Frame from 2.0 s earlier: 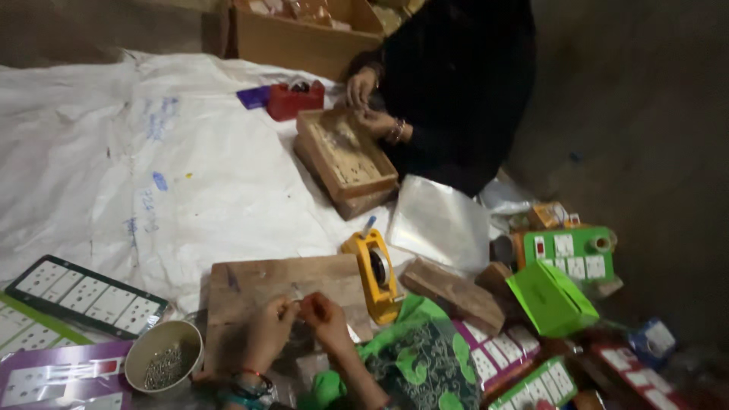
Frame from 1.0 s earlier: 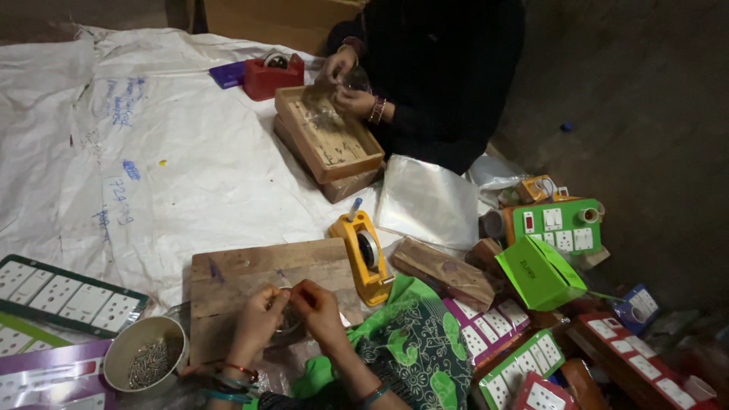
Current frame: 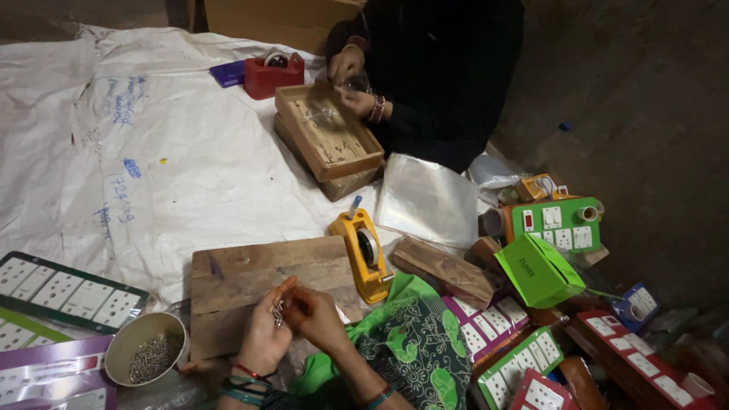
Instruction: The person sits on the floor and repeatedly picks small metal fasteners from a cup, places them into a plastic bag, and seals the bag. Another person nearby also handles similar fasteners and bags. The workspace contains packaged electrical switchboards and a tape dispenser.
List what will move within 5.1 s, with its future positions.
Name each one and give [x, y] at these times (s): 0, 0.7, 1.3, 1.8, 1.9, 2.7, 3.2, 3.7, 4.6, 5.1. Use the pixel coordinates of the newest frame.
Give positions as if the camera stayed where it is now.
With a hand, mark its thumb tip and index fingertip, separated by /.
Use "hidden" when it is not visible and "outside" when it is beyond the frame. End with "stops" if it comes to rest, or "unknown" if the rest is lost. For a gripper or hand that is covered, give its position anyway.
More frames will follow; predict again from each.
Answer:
handful of small metal screws: [277, 312] [294, 314] [289, 296] [282, 291] [280, 292] [282, 286] [292, 279] [298, 282] [299, 281] [304, 282]
left hand: [277, 287]/[294, 280] [299, 292]/[308, 298] [303, 284]/[307, 295] [300, 281]/[299, 294] [297, 282]/[299, 292] [300, 275]/[294, 279] [304, 271]/[301, 278] [310, 273]/[306, 277] [312, 270]/[307, 274] [318, 274]/[313, 281]
right hand: [289, 308]/[286, 302] [313, 287]/[308, 284] [309, 289]/[308, 287] [302, 292]/[303, 284] [298, 299]/[296, 288] [304, 283]/[305, 275] [311, 282]/[311, 275] [315, 288]/[314, 280] [319, 282]/[315, 278] [322, 281]/[320, 279]

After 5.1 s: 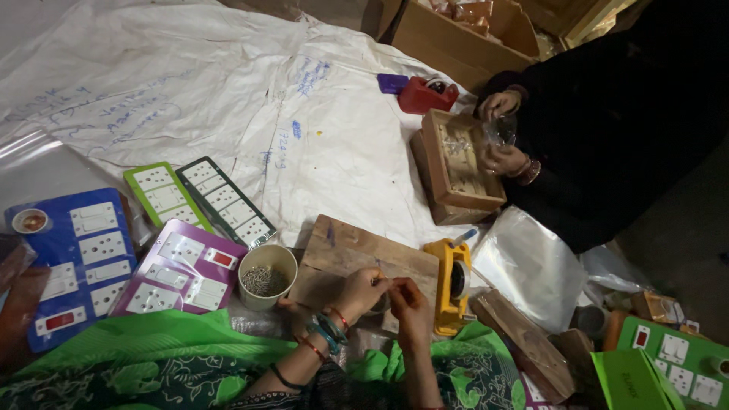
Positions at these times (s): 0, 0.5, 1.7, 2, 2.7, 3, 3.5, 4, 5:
handful of small metal screws: [376, 281] [377, 282] [380, 282] [382, 282] [368, 292] [354, 290] [352, 289] hidden hidden
left hand: [391, 280]/[383, 284] [390, 278]/[393, 289] [393, 284]/[393, 296] [399, 283]/[390, 295] [385, 289]/[382, 290] [372, 288]/[363, 291] [372, 286]/[362, 288] [415, 313]/[425, 324] outside
right hand: [392, 288]/[391, 285] [414, 289]/[412, 285] [395, 290]/[395, 292] [409, 296]/[408, 294] [384, 313]/[386, 287] [375, 304]/[377, 289] [374, 297]/[377, 290] [421, 295]/[419, 292] [293, 291]/[276, 275]

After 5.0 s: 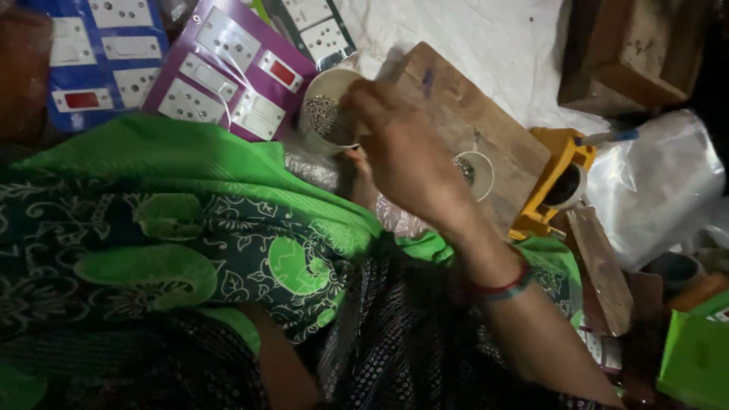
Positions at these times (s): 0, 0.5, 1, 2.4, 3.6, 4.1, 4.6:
handful of small metal screws: hidden hidden hidden [408, 146] [442, 155] [419, 150] [421, 149]
left hand: [258, 303]/[252, 307] [241, 320]/[236, 322] [510, 361]/[520, 359] [428, 133]/[439, 135] [460, 160]/[456, 157] [439, 153]/[434, 150] [442, 150]/[435, 150]
right hand: [360, 140]/[344, 114] [444, 250]/[439, 235] [406, 212]/[415, 194] [394, 211]/[396, 202] [472, 157]/[472, 155] [445, 154]/[441, 153] [446, 158]/[443, 156]

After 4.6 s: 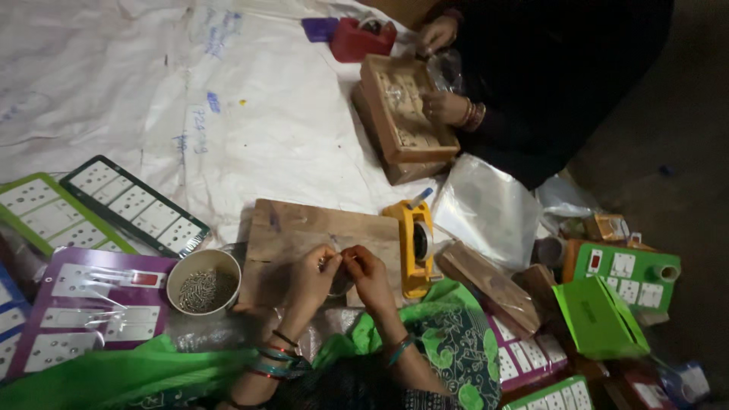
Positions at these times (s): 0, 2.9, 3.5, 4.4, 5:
handful of small metal screws: [322, 264] [305, 255] [316, 262] [316, 263] [329, 283]
left hand: [339, 256]/[334, 258] [322, 249]/[320, 252] [334, 255]/[333, 263] [329, 252]/[336, 262] [336, 261]/[344, 280]

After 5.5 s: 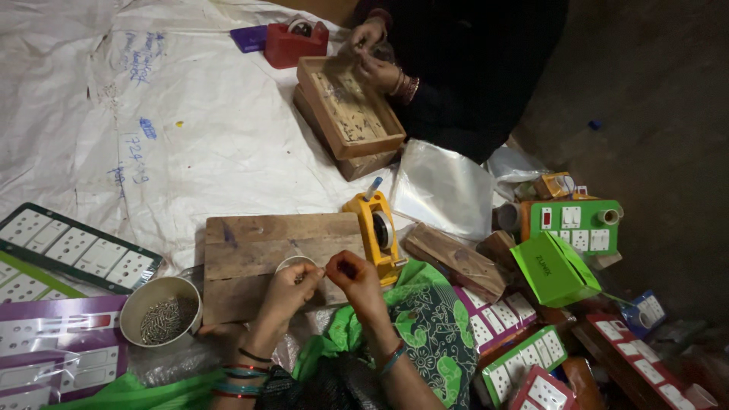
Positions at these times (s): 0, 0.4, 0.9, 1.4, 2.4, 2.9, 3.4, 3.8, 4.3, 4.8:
left hand: [320, 272]/[322, 279] [321, 270]/[323, 287] [317, 269]/[320, 275] [312, 266]/[313, 275] [310, 267]/[308, 277] [309, 267]/[307, 274] [308, 264]/[308, 272] [304, 258]/[314, 266] [309, 259]/[319, 272] [310, 259]/[320, 275]
right hand: [327, 271]/[330, 271] [322, 273]/[330, 262] [322, 270]/[321, 266] [324, 265]/[320, 258] [321, 267]/[317, 261] [318, 268]/[313, 262] [315, 268]/[312, 264] [326, 262]/[325, 254] [310, 288]/[307, 277] [314, 277]/[316, 274]

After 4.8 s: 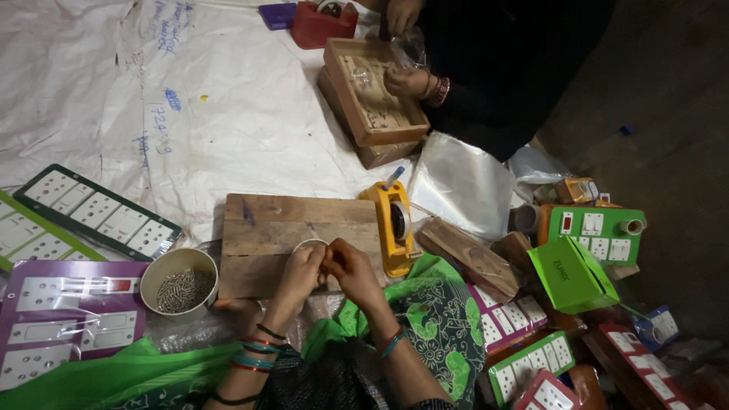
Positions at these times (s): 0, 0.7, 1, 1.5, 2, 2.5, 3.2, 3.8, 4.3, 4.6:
left hand: [322, 244]/[331, 261] [332, 251]/[331, 255] [327, 248]/[325, 250] [323, 248]/[319, 251] [322, 248]/[319, 250] [321, 248]/[316, 250] [319, 247]/[321, 251] [317, 243]/[324, 251] [318, 244]/[326, 262] [326, 249]/[330, 258]
right hand: [325, 261]/[327, 259] [339, 245]/[336, 250] [334, 252]/[332, 245] [329, 255]/[326, 249] [333, 250]/[330, 247] [329, 253]/[327, 248] [329, 250]/[327, 249] [318, 265]/[315, 256] [323, 260]/[323, 256] [334, 248]/[334, 250]

